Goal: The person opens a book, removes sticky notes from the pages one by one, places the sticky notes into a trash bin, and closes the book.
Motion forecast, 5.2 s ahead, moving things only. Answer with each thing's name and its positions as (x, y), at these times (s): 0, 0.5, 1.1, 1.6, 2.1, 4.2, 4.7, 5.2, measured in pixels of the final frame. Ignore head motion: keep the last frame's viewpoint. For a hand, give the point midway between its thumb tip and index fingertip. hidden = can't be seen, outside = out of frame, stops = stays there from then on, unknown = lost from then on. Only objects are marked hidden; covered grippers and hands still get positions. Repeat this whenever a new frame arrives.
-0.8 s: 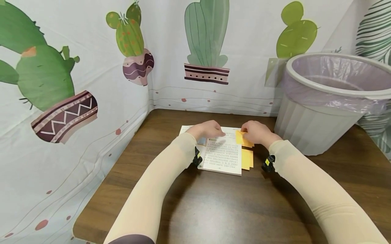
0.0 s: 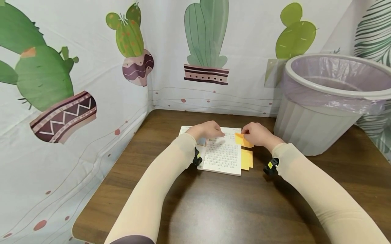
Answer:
orange-yellow sticky note: (243, 140) (243, 141) (242, 146) (241, 152) (246, 131) hidden hidden hidden
right hand: (239, 135) (237, 139) (235, 144) (234, 142) (240, 121) unknown

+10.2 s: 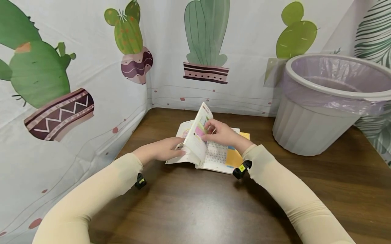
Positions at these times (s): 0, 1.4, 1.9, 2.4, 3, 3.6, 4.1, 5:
left hand: (183, 145) (171, 147) (174, 144) (196, 132) (217, 127) (219, 130) (218, 134) (217, 135)
right hand: (199, 134) (193, 139) (192, 140) (193, 141) (195, 149) (218, 153) (231, 152) (229, 146)

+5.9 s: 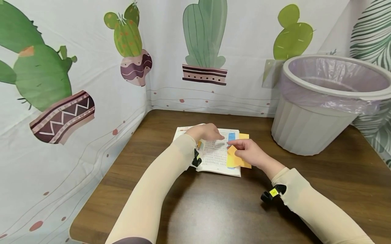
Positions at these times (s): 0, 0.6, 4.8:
right hand: (227, 149) (223, 156) unknown

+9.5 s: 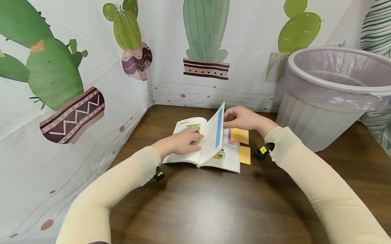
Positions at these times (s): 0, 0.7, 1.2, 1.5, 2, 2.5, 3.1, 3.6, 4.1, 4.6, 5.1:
left hand: (199, 141) (180, 143) (175, 148) (173, 148) (168, 145) (185, 139) (212, 130) (221, 130) stops
right hand: (218, 125) (200, 128) (196, 134) (195, 136) (196, 137) (198, 141) (215, 140) (232, 132) (234, 130) stops

